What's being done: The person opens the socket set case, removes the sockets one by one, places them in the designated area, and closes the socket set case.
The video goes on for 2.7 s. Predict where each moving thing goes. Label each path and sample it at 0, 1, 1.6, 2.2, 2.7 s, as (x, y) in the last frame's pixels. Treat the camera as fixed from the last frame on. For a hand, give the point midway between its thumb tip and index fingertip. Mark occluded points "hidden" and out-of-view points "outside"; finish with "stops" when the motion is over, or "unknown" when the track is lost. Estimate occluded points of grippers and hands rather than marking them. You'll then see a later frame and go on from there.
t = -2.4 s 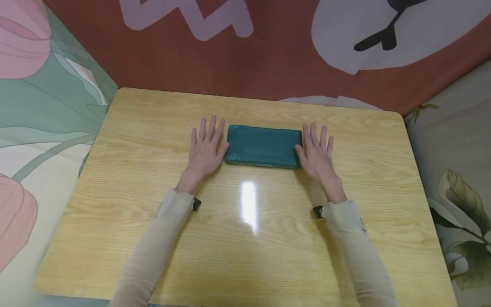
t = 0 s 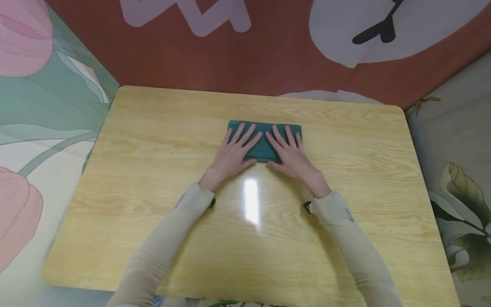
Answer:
left hand: (261, 147) (260, 147) (259, 146) (258, 147) (237, 146)
right hand: (269, 148) (273, 146) (269, 139) (269, 154) (269, 160)

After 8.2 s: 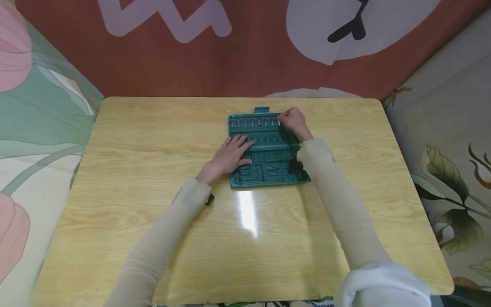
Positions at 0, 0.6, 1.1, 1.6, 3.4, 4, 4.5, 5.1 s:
small silver socket: (279, 122) (282, 119) (284, 117) (302, 124) stops
right hand: (284, 120) (285, 112) (288, 111) (306, 118) (298, 120) (303, 122) (304, 120) (275, 117)

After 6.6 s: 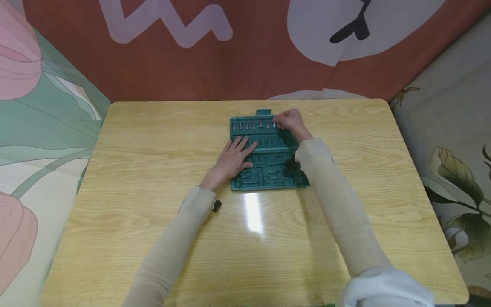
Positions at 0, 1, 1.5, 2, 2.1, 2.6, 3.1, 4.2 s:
small silver socket: (275, 125) (277, 122) (290, 124) (308, 127) stops
right hand: (277, 120) (279, 117) (293, 118) (311, 120) (312, 121) (310, 122) (309, 125) (307, 118)

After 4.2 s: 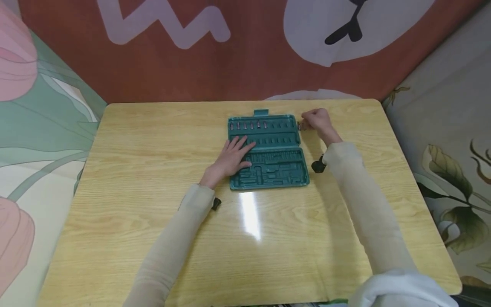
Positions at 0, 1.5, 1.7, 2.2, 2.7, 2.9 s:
small silver socket: (265, 125) (266, 121) (267, 120) (278, 120) (312, 114) (310, 125)
right hand: (304, 118) (269, 114) (270, 114) (280, 112) (312, 110) (312, 118)

